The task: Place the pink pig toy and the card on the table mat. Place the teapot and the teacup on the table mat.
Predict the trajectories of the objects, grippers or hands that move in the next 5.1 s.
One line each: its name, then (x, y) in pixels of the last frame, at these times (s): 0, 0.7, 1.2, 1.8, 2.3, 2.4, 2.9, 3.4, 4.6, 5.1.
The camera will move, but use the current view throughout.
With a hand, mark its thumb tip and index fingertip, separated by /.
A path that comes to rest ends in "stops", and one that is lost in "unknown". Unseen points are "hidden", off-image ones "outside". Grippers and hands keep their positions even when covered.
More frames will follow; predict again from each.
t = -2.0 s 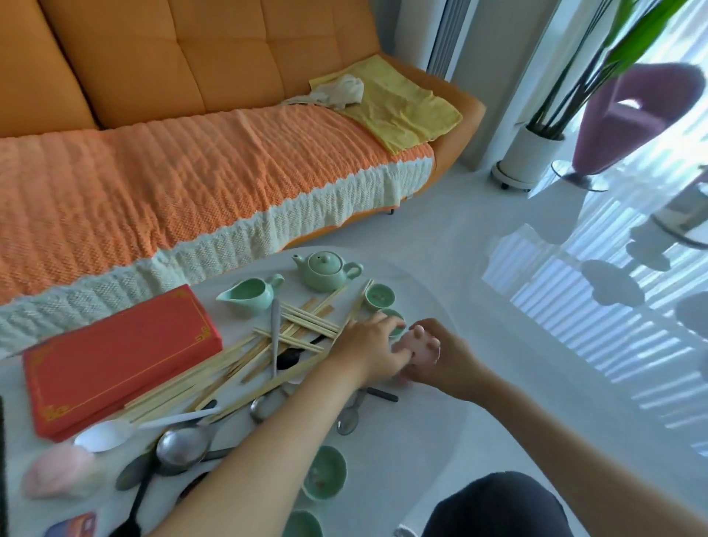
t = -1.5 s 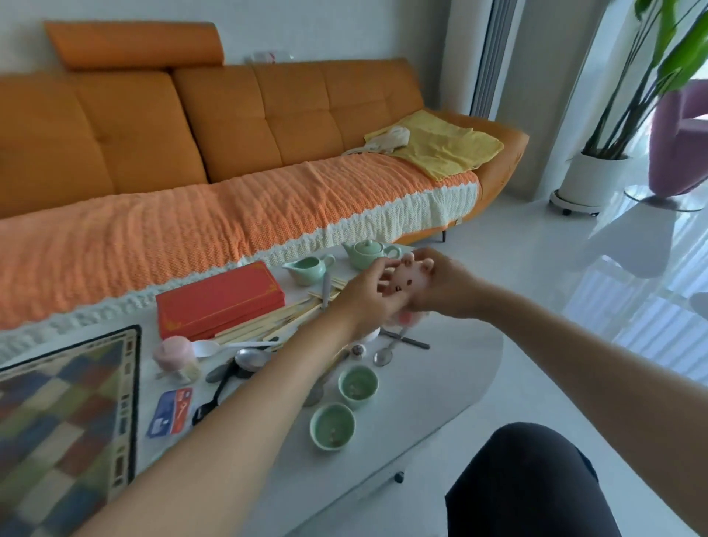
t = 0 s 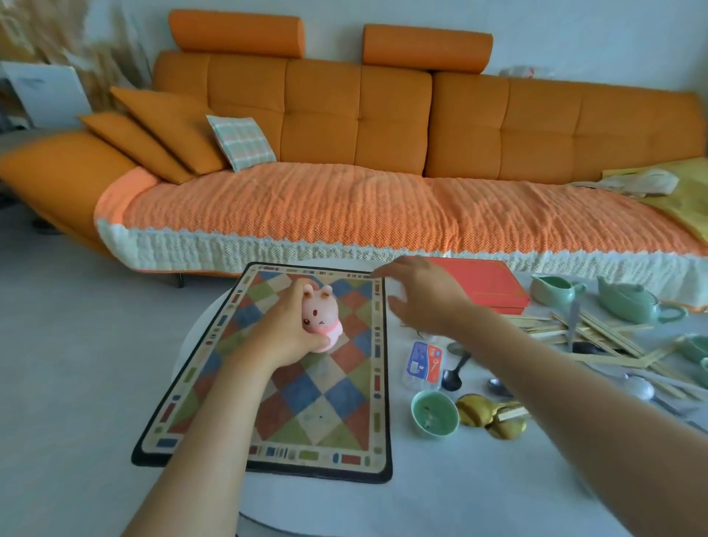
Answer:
pink pig toy: (321, 319) (291, 280) (272, 264) (269, 262) stops
small pink-lidded jar: hidden (360, 278) (313, 268) (304, 263) stops
blue and red card pack: (424, 364) (424, 364) (424, 364) (424, 364) (424, 364) (424, 364) (412, 333) (347, 285) (343, 283) (336, 279)
left hand: (329, 338)/(318, 293) (296, 294)/(280, 257) (277, 277)/(257, 256) (275, 276)/(240, 249) (408, 293)/(403, 282) (445, 320)/(437, 311) (433, 347)/(409, 321) (361, 289)/(351, 269) (339, 285)/(339, 271) (548, 294)/(547, 276)
right hand: (388, 297)/(374, 269) (357, 265)/(356, 254) (303, 281)/(315, 257) (299, 282)/(321, 244) (438, 294)/(426, 282) (465, 310)/(452, 300) (429, 343)/(418, 318) (356, 291)/(351, 297) (357, 287)/(350, 263) (563, 288)/(551, 274)

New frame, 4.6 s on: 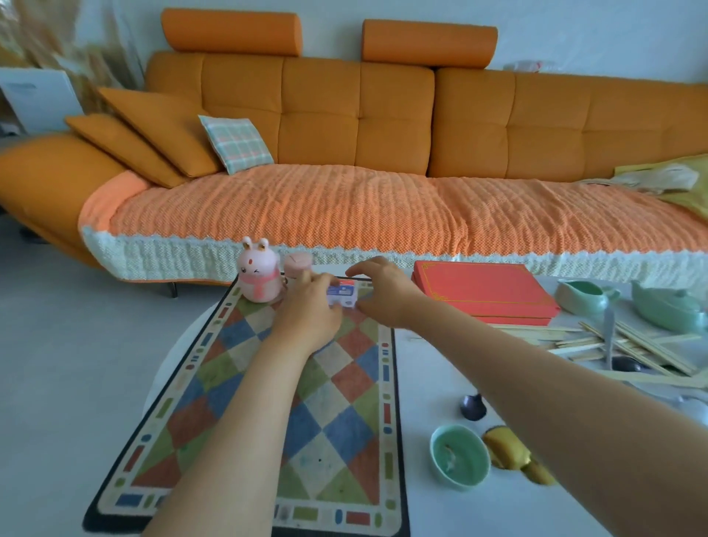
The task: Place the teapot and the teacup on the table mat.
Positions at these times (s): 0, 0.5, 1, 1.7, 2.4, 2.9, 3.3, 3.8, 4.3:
green ceramic pitcher: (583, 298) (583, 298) (583, 298) (594, 279) (420, 304) (295, 357) (275, 359) (248, 345) (240, 314)
green ceramic teapot: (670, 309) (670, 309) (670, 309) (658, 298) (504, 279) (356, 314) (342, 330) (341, 338) (339, 347)
left hand: (337, 297)/(337, 280) (585, 304)/(581, 282) (618, 302)/(602, 264) (614, 294)/(596, 263) (444, 329)/(424, 280) (300, 387)/(301, 338) (283, 393)/(273, 313) (265, 365)/(243, 322) (237, 325)/(226, 299)
right hand: (358, 299)/(349, 272) (600, 296)/(584, 280) (669, 314)/(684, 279) (649, 318)/(667, 289) (496, 307)/(502, 250) (349, 345)/(361, 282) (335, 363)/(349, 297) (258, 358)/(235, 312) (252, 320)/(238, 289)

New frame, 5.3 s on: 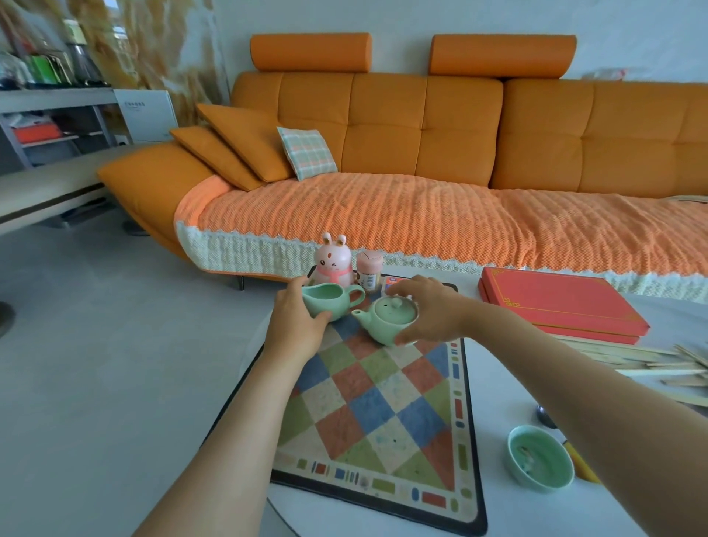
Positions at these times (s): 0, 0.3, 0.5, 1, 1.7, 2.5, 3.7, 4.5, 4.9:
green teacup: (540, 458) (540, 458) (540, 458) (551, 457) outside (429, 393) (307, 340) (313, 341) (313, 341)
green teacup: outside outside outside outside outside (470, 406) (353, 351) stops
left hand: (329, 310)/(307, 276) (321, 298)/(302, 264) (392, 286)/(389, 266) (585, 511)/(570, 425) outside (451, 428)/(440, 370) (325, 353)/(316, 329) (637, 430)/(623, 392) outside
right hand: (393, 340)/(385, 290) (397, 338)/(387, 283) (448, 331)/(432, 289) (626, 414)/(589, 392) outside (469, 439)/(457, 372) (339, 361)/(369, 335) (657, 432)/(631, 420) outside

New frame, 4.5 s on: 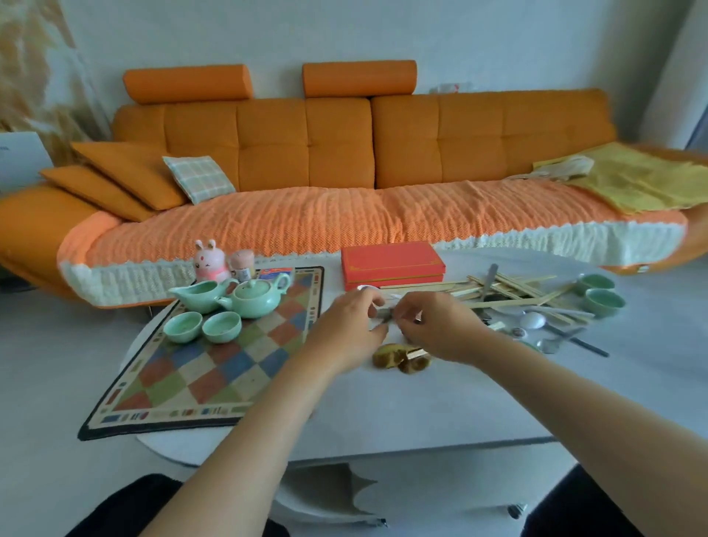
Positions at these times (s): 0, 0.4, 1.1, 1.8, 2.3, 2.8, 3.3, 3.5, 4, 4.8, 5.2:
green teacup: hidden (524, 353) (547, 292) (407, 305) (253, 345) (190, 363) (182, 355) (177, 357) (165, 362) stops
green teacup: (604, 302) (604, 302) (591, 294) (451, 297) (301, 323) (256, 330) (258, 324) stops
green teacup: (594, 285) (594, 285) (594, 285) (594, 285) (594, 285) (594, 285) (594, 285) (594, 285) (594, 285) (589, 282) (564, 271)
left hand: (389, 320)/(384, 301) (540, 367)/(517, 319) (571, 303)/(551, 274) (428, 313)/(416, 287) (265, 355)/(262, 330) (196, 371)/(187, 341) (185, 360)/(163, 339) (206, 339)/(177, 322) (440, 304)/(433, 292) (584, 280)/(571, 264) (552, 287)/(559, 246)
right hand: (404, 320)/(394, 319) (533, 325)/(514, 308) (585, 298)/(602, 282) (442, 305)/(442, 279) (291, 335)/(288, 311) (239, 338)/(256, 309) (242, 329)/(262, 304) (255, 336)/(269, 303) (448, 304)/(439, 303) (581, 286)/(601, 262) (556, 275)/(574, 247)

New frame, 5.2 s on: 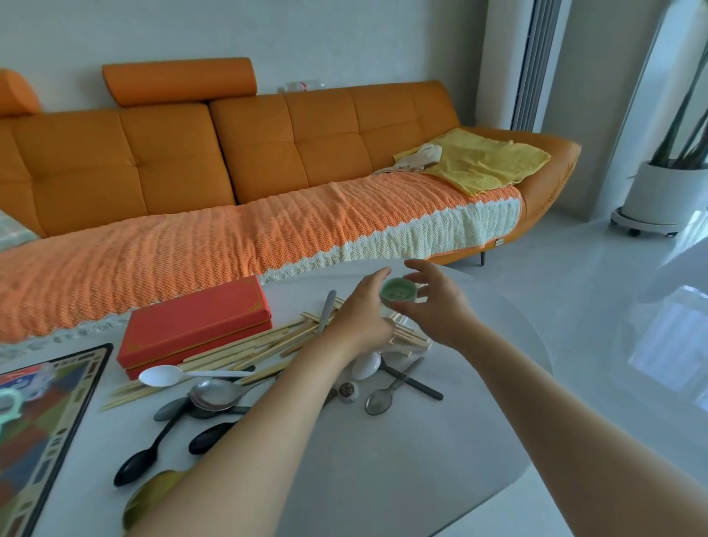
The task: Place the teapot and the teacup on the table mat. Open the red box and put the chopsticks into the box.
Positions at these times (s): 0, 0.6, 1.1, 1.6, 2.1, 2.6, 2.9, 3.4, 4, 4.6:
green teacup: (398, 292) (299, 354) (223, 394) outside outside outside outside outside outside outside
small round white capsule: (347, 391) (349, 390) (212, 442) (18, 516) outside outside outside outside hidden hidden
left hand: (387, 316)/(388, 265) (318, 374)/(306, 329) (241, 412)/(235, 367) outside outside outside outside outside outside (135, 353)/(120, 327)
right hand: (389, 302)/(404, 262) (339, 384)/(329, 359) (292, 401)/(285, 389) outside outside outside outside outside (20, 457)/(12, 448) (189, 353)/(184, 313)

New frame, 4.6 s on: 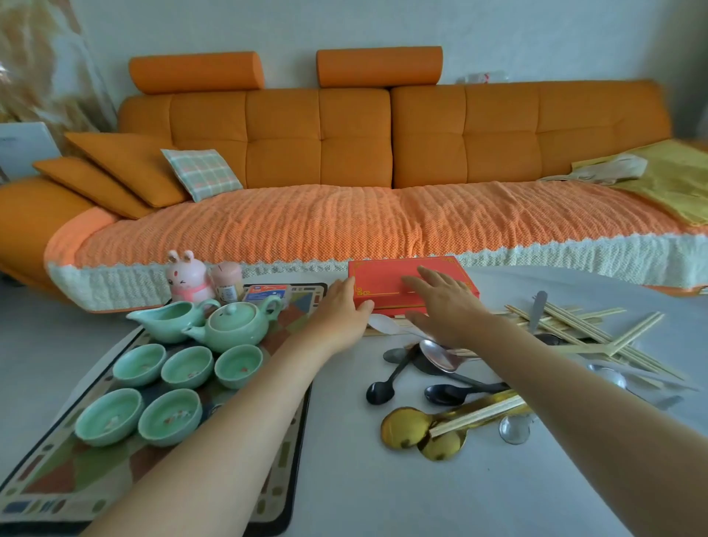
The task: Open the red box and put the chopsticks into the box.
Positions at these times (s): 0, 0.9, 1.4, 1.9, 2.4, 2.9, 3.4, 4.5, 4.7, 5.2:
red box lid: (407, 280) (407, 293) (406, 294) (410, 272) (412, 289) (478, 273) outside outside stops
left hand: (372, 297)/(354, 272) (384, 328)/(363, 282) (379, 324)/(342, 267) (382, 320)/(330, 246) (380, 310)/(382, 290) (427, 293)/(430, 268) (645, 332)/(647, 330) (573, 347)/(577, 343) (536, 319)/(543, 309) (458, 304)/(482, 285)
right hand: (407, 311)/(404, 273) (387, 333)/(368, 265) (378, 326)/(364, 276) (381, 306)/(373, 251) (398, 329)/(386, 270) (455, 292)/(437, 277) outside/(697, 280) (622, 345)/(586, 301) (578, 328)/(554, 289) (534, 350)/(498, 323)

